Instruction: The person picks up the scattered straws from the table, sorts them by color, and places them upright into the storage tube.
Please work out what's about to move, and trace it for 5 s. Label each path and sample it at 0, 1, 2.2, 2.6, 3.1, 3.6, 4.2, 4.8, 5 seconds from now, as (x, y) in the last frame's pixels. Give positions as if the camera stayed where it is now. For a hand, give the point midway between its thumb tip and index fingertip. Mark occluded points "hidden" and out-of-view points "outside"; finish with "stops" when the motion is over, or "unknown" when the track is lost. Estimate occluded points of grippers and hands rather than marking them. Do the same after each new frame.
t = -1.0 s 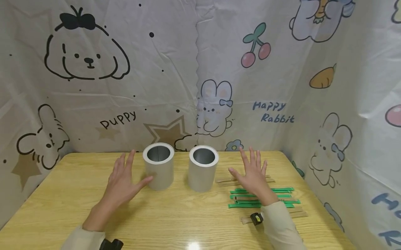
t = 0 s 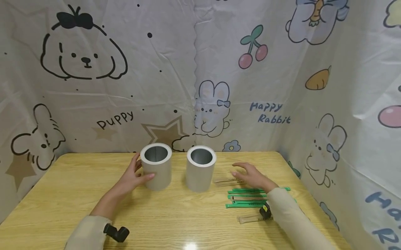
brown paper-wrapped straw: (240, 181) (240, 179) (237, 165) (238, 133) (189, 123) (156, 158) stops
brown paper-wrapped straw: (244, 183) (244, 183) (244, 183) (244, 183) (244, 183) (244, 183) (244, 183) (245, 179) (242, 164)
left hand: (149, 160) (155, 162) (157, 166) stops
right hand: (231, 167) (231, 176) (235, 163) (234, 133) (191, 121) (186, 132) (237, 172) (243, 176) (241, 164)

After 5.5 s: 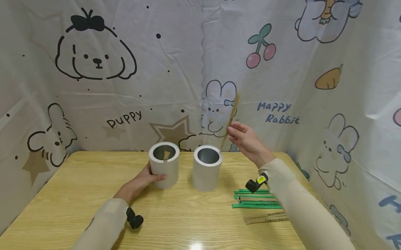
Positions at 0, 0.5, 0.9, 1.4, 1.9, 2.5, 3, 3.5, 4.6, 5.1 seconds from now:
brown paper-wrapped straw: (231, 122) (177, 128) (152, 153) stops
brown paper-wrapped straw: (268, 199) (268, 199) (268, 199) (268, 199) (271, 200) (261, 149) (211, 109) (175, 145) stops
right hand: (227, 128) (178, 134) (212, 152) (265, 192) (270, 199) (257, 154) (207, 120) (179, 134) (263, 198) (272, 211)

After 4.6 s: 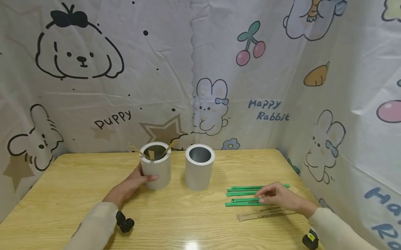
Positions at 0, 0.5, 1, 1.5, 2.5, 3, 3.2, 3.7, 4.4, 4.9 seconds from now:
brown paper-wrapped straw: (268, 210) (268, 211) (264, 191) (240, 125) (141, 150) stops
right hand: (255, 195) (264, 208) (261, 189) (235, 132) (178, 131) (211, 151) (227, 163) (255, 201) (262, 212) (260, 212)

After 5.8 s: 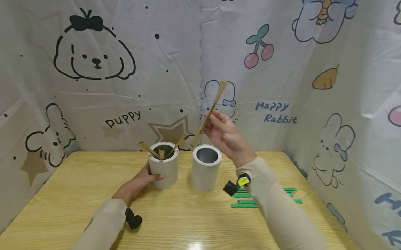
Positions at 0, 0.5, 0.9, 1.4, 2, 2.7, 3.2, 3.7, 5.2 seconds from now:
brown paper-wrapped straw: (209, 115) (169, 130) (152, 146) stops
left hand: (162, 164) (162, 163) (162, 164) (162, 164) (162, 164) (162, 163) (163, 163) (158, 163) (151, 175)
right hand: (209, 116) (170, 128) (175, 134) (182, 147) (203, 159) (222, 170) (230, 172) (236, 175) (252, 181)

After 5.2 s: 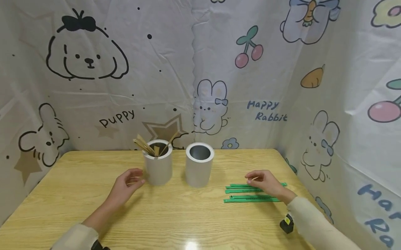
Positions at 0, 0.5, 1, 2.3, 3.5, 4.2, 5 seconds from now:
green paper-wrapped straw: (259, 185) (259, 185) (259, 185) (257, 183) (252, 153) (215, 129) (205, 141)
left hand: (145, 173) (153, 176) (166, 176) (190, 165) (196, 166) stops
right hand: (245, 177) (249, 178) (251, 178) (248, 180) (248, 150) (217, 125) (250, 178)

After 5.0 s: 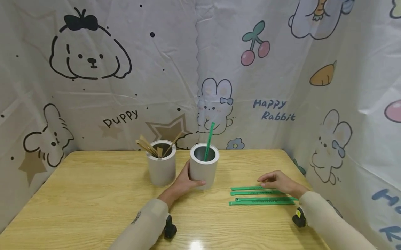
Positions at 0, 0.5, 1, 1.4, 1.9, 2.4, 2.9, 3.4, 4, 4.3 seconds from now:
green paper-wrapped straw: (261, 187) (261, 187) (256, 135) (224, 125) (217, 144) stops
green paper-wrapped straw: (261, 192) (261, 192) (261, 192) (261, 192) (261, 192) (261, 192) (261, 193) (259, 174) (246, 128) (225, 134)
right hand: (256, 180) (258, 183) (250, 139) (221, 130) (228, 149) (254, 179) (260, 192) (256, 174) (238, 134) (221, 141)

